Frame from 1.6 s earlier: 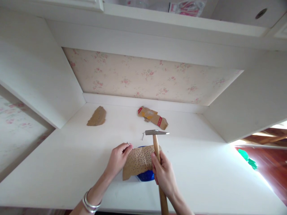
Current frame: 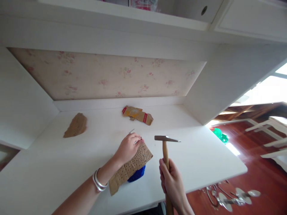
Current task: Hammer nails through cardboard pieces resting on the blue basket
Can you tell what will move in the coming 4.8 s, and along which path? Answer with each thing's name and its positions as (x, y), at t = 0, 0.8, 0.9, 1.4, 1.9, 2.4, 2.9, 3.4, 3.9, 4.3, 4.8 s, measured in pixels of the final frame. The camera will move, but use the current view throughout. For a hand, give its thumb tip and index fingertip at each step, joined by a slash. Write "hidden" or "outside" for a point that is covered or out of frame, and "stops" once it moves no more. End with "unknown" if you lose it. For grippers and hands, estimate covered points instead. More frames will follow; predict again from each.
wooden-handled hammer: (166, 160) (161, 155) (160, 154) (160, 154) (156, 157) (157, 158) (158, 158) (156, 158) (154, 157) (158, 157) (161, 156)
small metal nail: (141, 139) (143, 141) (143, 140) (144, 142) (144, 143) stops
left hand: (143, 139)/(144, 143) (144, 142)/(145, 145) (144, 142)/(145, 145) (143, 143)/(146, 145) (144, 143)/(145, 148) stops
right hand: (161, 160)/(163, 171) (156, 156)/(157, 165) (156, 156)/(157, 165) (156, 156)/(157, 165) (152, 163)/(156, 173) (152, 164)/(155, 173) (153, 163)/(156, 173) (152, 163)/(156, 173) (151, 163)/(157, 174) (153, 163)/(158, 174) (155, 163)/(160, 174)

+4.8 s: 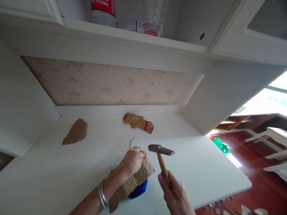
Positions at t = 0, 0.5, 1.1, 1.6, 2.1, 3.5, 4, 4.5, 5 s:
wooden-handled hammer: (164, 168) (160, 169) (160, 169) (158, 170) (159, 171) (165, 172) (171, 183) stops
left hand: (144, 155)/(148, 160) (144, 155)/(147, 161) (146, 156)/(148, 160) (143, 157)/(142, 162) (144, 157)/(147, 149) (143, 154)/(148, 150) (128, 141)/(129, 142) (131, 139)/(131, 141) (134, 138)/(134, 137)
right hand: (157, 175)/(162, 187) (156, 176)/(161, 189) (156, 177)/(159, 188) (155, 177)/(160, 188) (157, 178)/(161, 188) (161, 179)/(164, 189) (168, 189)/(170, 201) (168, 192)/(169, 203) (168, 191)/(168, 201)

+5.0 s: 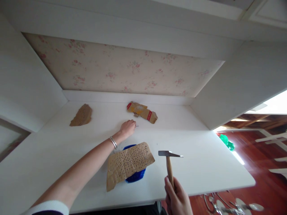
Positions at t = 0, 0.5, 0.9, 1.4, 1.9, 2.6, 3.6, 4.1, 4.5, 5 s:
wooden-handled hammer: (170, 173) (167, 168) (166, 158) (161, 157) (161, 157) (160, 156) (160, 153) (143, 155) stops
perforated cardboard piece: (130, 163) (130, 163) (130, 163) (131, 154) stops
small metal nail: (136, 126) (120, 134) (108, 153) (104, 143) (119, 142) (127, 141) stops
left hand: (136, 126)/(136, 125) (118, 135)/(122, 134) (109, 168)/(107, 152) (111, 153)/(110, 143) (118, 144)/(121, 142) (126, 140)/(126, 140) (129, 144)/(131, 143) stops
right hand: (166, 178)/(165, 186) (162, 171)/(164, 182) (156, 154)/(160, 160) (151, 155)/(156, 159) (151, 157)/(155, 160) (151, 156)/(155, 159) (153, 154)/(155, 163) (138, 161)/(142, 171) (137, 163)/(141, 173) (136, 163)/(140, 173)

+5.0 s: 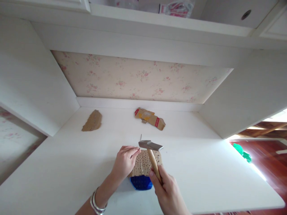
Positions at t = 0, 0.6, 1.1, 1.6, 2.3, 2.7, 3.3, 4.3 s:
wooden-handled hammer: (155, 165) (154, 165) (153, 165) (151, 166) (169, 166) (179, 175) (178, 174) (169, 170)
small metal nail: (141, 137) (141, 137) (141, 137) (141, 137) (141, 137) (141, 137) (140, 136) (142, 149)
left hand: (139, 151)/(141, 152) (139, 151)/(142, 151) (142, 154)/(142, 151) (141, 154)/(141, 151) (140, 148)/(138, 145) (142, 140)/(136, 141) (139, 134)/(139, 135) (142, 149)/(142, 150)
right hand: (150, 171)/(154, 182) (150, 171)/(154, 182) (150, 171)/(154, 182) (150, 174)/(154, 184) (164, 173)/(164, 179) (176, 182)/(174, 189) (173, 180)/(171, 186) (165, 177)/(163, 183)

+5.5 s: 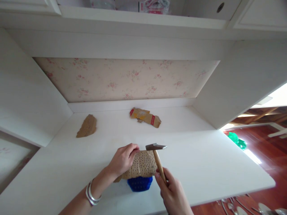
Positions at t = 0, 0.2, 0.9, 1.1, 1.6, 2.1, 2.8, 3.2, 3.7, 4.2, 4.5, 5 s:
wooden-handled hammer: (160, 166) (159, 166) (152, 166) (151, 165) (153, 168) (151, 169) (154, 168) (152, 169) (149, 163) (147, 166) (146, 163) (179, 159)
left hand: (138, 151)/(139, 151) (139, 151)/(140, 151) (138, 152)/(140, 153) (138, 153)/(141, 153) (138, 153)/(140, 155) (138, 153)/(140, 155) (138, 153)/(141, 154) (131, 158)/(130, 147) (125, 168)/(123, 154) (124, 168)/(123, 155) (125, 168)/(123, 155) (112, 157)/(113, 158)
right hand: (156, 173)/(156, 179) (155, 172)/(153, 177) (149, 172)/(148, 179) (148, 173)/(148, 179) (149, 175)/(149, 181) (149, 175)/(149, 182) (150, 175)/(151, 182) (148, 176)/(151, 184) (146, 171)/(150, 180) (146, 173)/(152, 183) (146, 173)/(151, 182) (174, 164)/(174, 168)

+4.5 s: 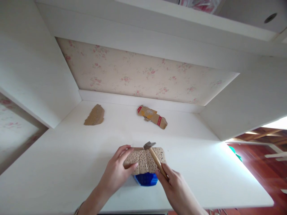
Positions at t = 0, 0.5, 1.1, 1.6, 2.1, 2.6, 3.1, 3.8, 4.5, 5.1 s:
wooden-handled hammer: (157, 162) (190, 163) (182, 159) (176, 153) (178, 156) (185, 166) stops
perforated cardboard piece: (143, 161) (146, 161) (146, 161) (147, 162) (145, 161) (145, 161) (143, 161) (157, 126) (131, 123) (132, 121)
left hand: (134, 162)/(133, 149) (123, 150)/(122, 151) (127, 157)/(126, 159) (125, 166)/(126, 165) (122, 166)/(115, 179) (123, 169)/(117, 181) (148, 196)/(151, 187) (150, 193)/(153, 184) (141, 131)/(140, 132) (136, 129)/(136, 129)
right hand: (157, 171)/(161, 181) (186, 167)/(183, 171) (181, 160)/(180, 162) (173, 152)/(173, 153) (174, 153)/(174, 148) (173, 156)/(165, 153) (165, 162)/(160, 156) (177, 141)/(176, 137) (145, 132)/(145, 125) (146, 133)/(150, 125)

